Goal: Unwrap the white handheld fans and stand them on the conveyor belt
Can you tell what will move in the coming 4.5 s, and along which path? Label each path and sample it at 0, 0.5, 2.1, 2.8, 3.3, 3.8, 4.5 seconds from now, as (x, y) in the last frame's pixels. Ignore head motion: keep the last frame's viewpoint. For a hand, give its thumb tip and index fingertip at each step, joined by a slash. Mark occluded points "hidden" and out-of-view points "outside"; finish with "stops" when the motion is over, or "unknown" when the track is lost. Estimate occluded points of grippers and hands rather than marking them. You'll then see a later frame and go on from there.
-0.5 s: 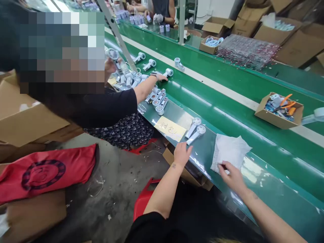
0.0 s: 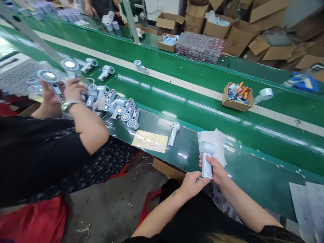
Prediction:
white handheld fan: (207, 159) (261, 188) outside outside hidden hidden hidden
white handheld fan: (174, 133) (174, 133) (174, 133) (174, 133) (174, 133) (174, 133) (182, 137)
bubble wrap bag: hidden (213, 146) outside outside hidden hidden hidden
left hand: (207, 178)/(204, 179) (209, 160)/(211, 160) outside outside unknown
right hand: (206, 155)/(203, 155) (262, 183)/(254, 180) outside outside outside outside (234, 155)/(232, 155)

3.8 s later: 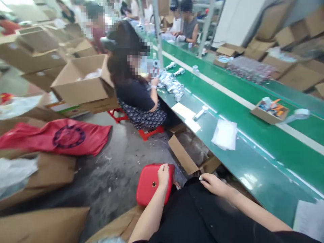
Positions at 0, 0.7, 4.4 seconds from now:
right hand: (202, 180)/(201, 182) (243, 133)/(242, 135) (187, 200)/(183, 198)

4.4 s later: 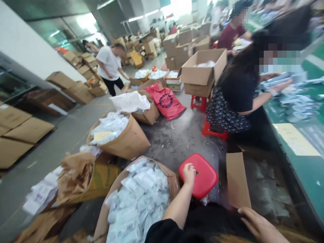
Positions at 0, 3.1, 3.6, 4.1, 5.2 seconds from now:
left hand: (193, 165)/(193, 165) outside outside outside outside

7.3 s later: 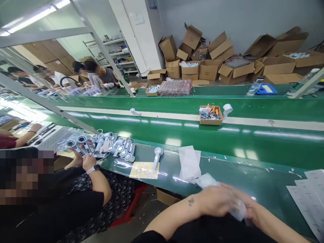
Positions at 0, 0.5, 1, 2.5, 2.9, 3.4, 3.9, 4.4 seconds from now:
white handheld fan: (213, 186) (218, 168) (219, 168) (219, 168) (219, 168) (219, 168) (219, 168) (220, 165)
white handheld fan: (157, 157) (169, 158) (220, 179) (221, 189) (226, 197) (238, 205) (215, 180) (211, 172)
bubble wrap bag: (212, 184) (218, 166) (218, 166) (218, 166) (218, 166) (218, 166) (218, 166) (220, 163)
bubble wrap bag: (190, 163) (190, 163) (189, 159) (199, 169) (200, 175) (243, 209) (214, 179) (211, 173)
left hand: (223, 194)/(225, 195) (173, 162)/(173, 167) (188, 172)/(190, 172) (199, 170)/(199, 174) (217, 193)/(220, 196) (228, 198)/(225, 203) (225, 201)/(229, 204) (194, 190)/(196, 190)

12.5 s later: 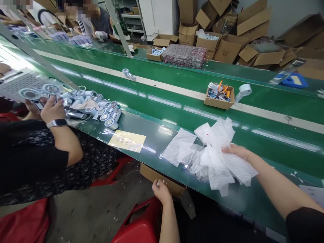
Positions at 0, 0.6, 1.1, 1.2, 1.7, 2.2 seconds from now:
bunch of bubble wrap bags: (218, 155) (221, 153) (223, 154) (224, 154) (227, 151) (222, 149)
small white wrapping scrap: hidden (198, 147) (159, 183) (162, 180) hidden hidden
left hand: (162, 177)/(158, 177) (198, 148)/(196, 149) (152, 188)/(150, 191) (159, 181)/(157, 185) (167, 176)/(166, 175) (193, 142)/(192, 141)
right hand: (222, 150)/(218, 148) (225, 149)/(227, 146) unknown

